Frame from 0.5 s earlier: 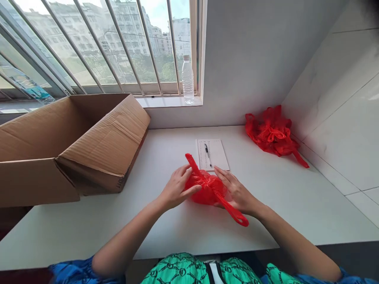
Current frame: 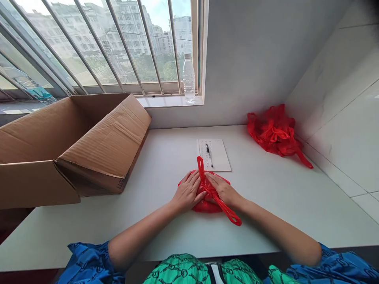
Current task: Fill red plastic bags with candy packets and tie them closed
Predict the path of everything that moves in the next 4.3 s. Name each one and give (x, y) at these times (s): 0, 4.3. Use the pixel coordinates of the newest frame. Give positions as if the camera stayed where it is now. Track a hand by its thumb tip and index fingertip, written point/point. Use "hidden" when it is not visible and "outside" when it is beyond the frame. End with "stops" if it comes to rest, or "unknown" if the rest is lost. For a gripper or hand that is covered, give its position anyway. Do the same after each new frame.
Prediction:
red plastic bag: (205, 193) (78, 164)
left hand: (207, 192)/(206, 175) (183, 170)/(188, 165)
right hand: (206, 198)/(204, 174) (244, 147)/(244, 143)

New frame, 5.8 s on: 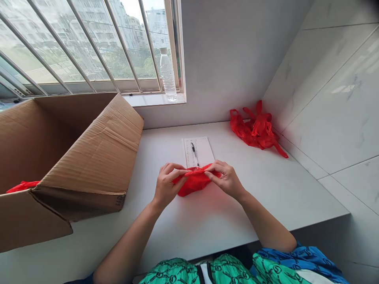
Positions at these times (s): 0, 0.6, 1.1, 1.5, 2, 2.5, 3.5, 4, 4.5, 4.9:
red plastic bag: (194, 181) (199, 179) (206, 181) (211, 181) (210, 181) (212, 180) (211, 182) (203, 183) (205, 188) (203, 193)
left hand: (187, 175)/(190, 175) (173, 176)/(177, 178) (185, 198)/(199, 188) (207, 212)/(212, 194) (215, 206)/(202, 194) (210, 190)/(206, 194) (209, 185)/(205, 182) (187, 191)/(185, 192) unknown
right hand: (206, 173)/(205, 177) (219, 164)/(221, 165) (228, 162)/(236, 152) (235, 178)/(228, 180) (231, 181)/(225, 175) (239, 188)/(233, 183) (239, 188)/(233, 183) (235, 189)/(227, 175) (239, 194)/(240, 189) (252, 190)/(264, 181)

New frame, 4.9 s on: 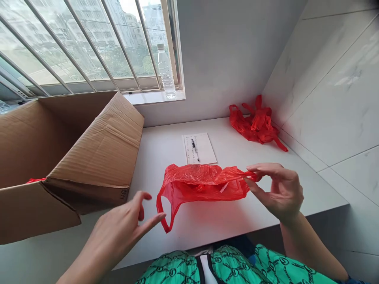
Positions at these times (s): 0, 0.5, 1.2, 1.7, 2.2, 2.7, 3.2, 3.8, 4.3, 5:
red plastic bag: (201, 184) (205, 188) (191, 172) (199, 159) (195, 168) (191, 173) (194, 181) (198, 187) stops
left hand: (162, 213)/(152, 204) (172, 219)/(161, 231) (161, 135)/(148, 127) (192, 151)/(182, 125) (187, 139)/(195, 133) (185, 139)/(192, 138) (172, 156)/(170, 146) (196, 188)/(197, 173) (195, 189)/(197, 173) (192, 186)/(194, 178)
right hand: (248, 181)/(258, 171) (262, 195)/(264, 195) (212, 145)/(212, 109) (194, 136)/(184, 136) (201, 144)/(196, 148) (201, 161)/(200, 165) (234, 194)/(228, 185) (196, 194)/(194, 168) (196, 194)/(195, 169) (197, 194)/(198, 167)

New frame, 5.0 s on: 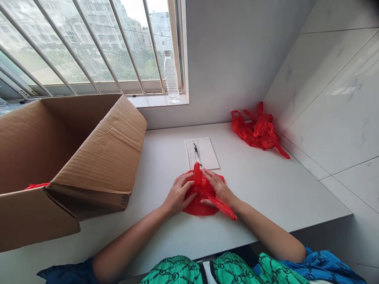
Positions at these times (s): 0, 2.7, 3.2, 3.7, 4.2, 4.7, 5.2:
red plastic bag: (201, 193) (44, 180) stops
red plastic bag: hidden hidden (258, 128) (244, 118) (193, 180) (194, 184) (192, 188)
right hand: (201, 200)/(202, 173) (219, 179)/(217, 179) (254, 122)/(260, 123) (255, 112)/(252, 112) (205, 167)/(203, 163) (209, 187)/(204, 173) (200, 198)/(196, 178)

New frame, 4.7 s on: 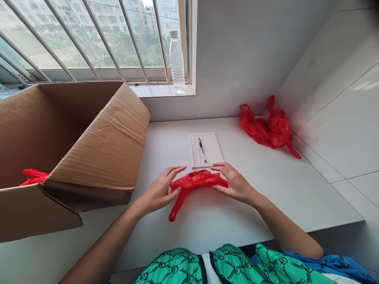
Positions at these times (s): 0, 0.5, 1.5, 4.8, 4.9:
red plastic bag: (198, 181) (196, 183) (198, 183) (36, 172) (36, 172)
left hand: (183, 187)/(189, 170) (200, 196)/(201, 174) (199, 198)/(204, 189) unknown
right hand: (214, 184)/(209, 169) (203, 194)/(200, 174) (211, 192)/(203, 178) (246, 125)/(248, 123) (252, 122)/(251, 121)

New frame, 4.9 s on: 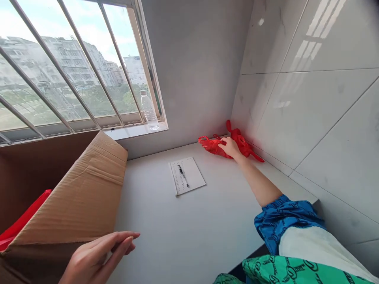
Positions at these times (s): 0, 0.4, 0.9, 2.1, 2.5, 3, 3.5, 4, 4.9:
red plastic bag: (216, 146) (191, 182) (184, 197) (188, 231) (193, 222) (197, 228) (193, 215) stops
left hand: (131, 242)/(138, 237) (183, 195)/(185, 190) (172, 200)/(174, 203) (175, 250)/(177, 259) (167, 218)/(168, 211) (190, 215)/(187, 212) (160, 218)/(160, 214) (194, 225)/(194, 200) (198, 222)/(195, 216)
right hand: (218, 144)/(218, 143) (199, 164)/(197, 165) (198, 179)/(196, 179) (190, 216)/(191, 219) (197, 201)/(196, 199) (196, 212)/(190, 214) (198, 203)/(193, 194) (191, 227)/(191, 201) (202, 217)/(197, 217)

